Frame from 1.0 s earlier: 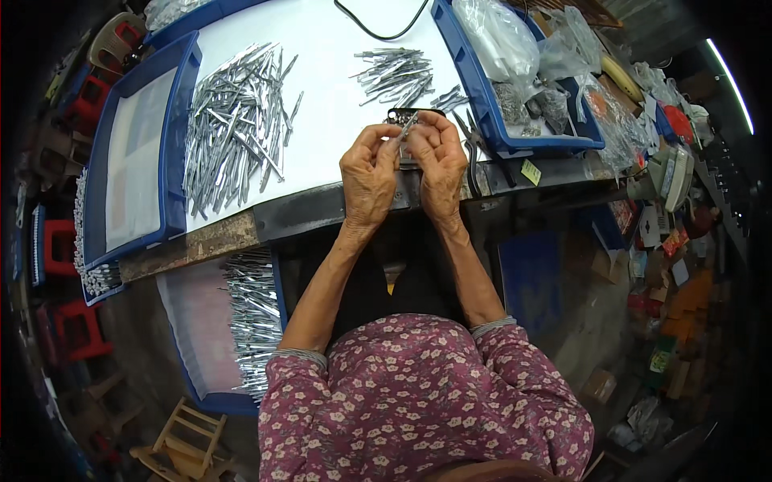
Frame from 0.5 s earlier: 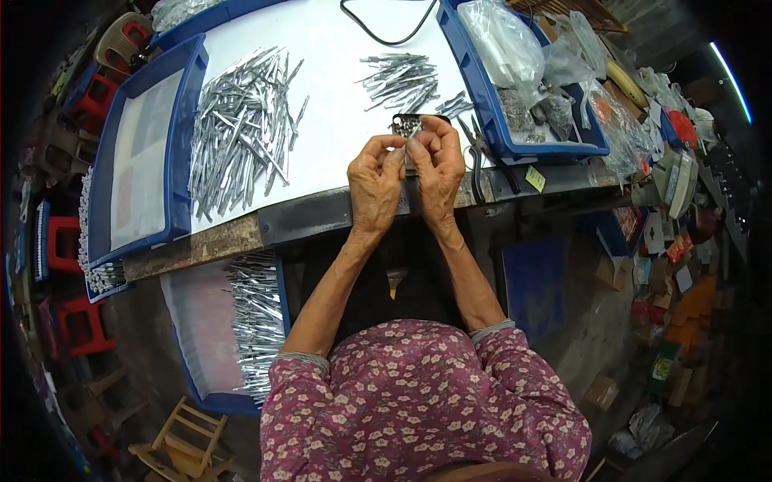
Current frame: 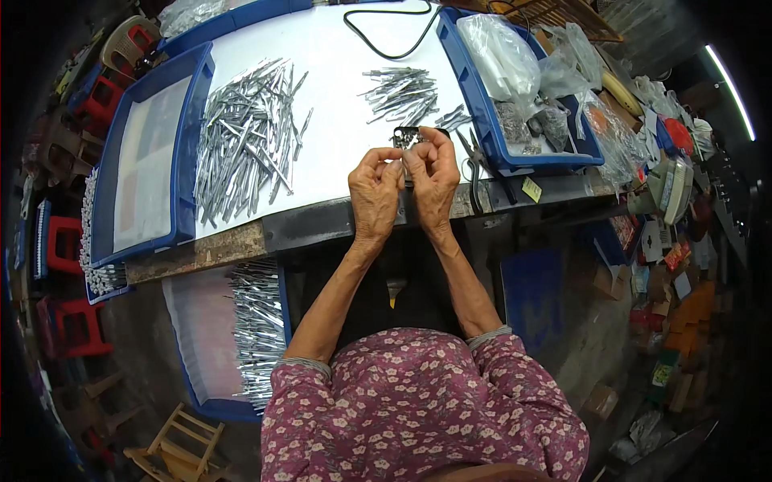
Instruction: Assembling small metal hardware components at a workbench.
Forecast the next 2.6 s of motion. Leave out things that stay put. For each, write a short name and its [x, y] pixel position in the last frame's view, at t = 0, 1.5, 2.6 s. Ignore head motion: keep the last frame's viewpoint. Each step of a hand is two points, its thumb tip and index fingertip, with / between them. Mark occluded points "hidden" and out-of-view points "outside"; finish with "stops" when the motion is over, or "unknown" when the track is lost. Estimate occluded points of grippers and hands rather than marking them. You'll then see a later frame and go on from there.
thin silver metal strip: [403, 157] [393, 105] hidden
left hand: [400, 161]/[403, 158] [379, 118]/[389, 107] [290, 165]/[291, 159]
right hand: [411, 152]/[422, 132] [431, 166]/[431, 163] [425, 161]/[435, 159]

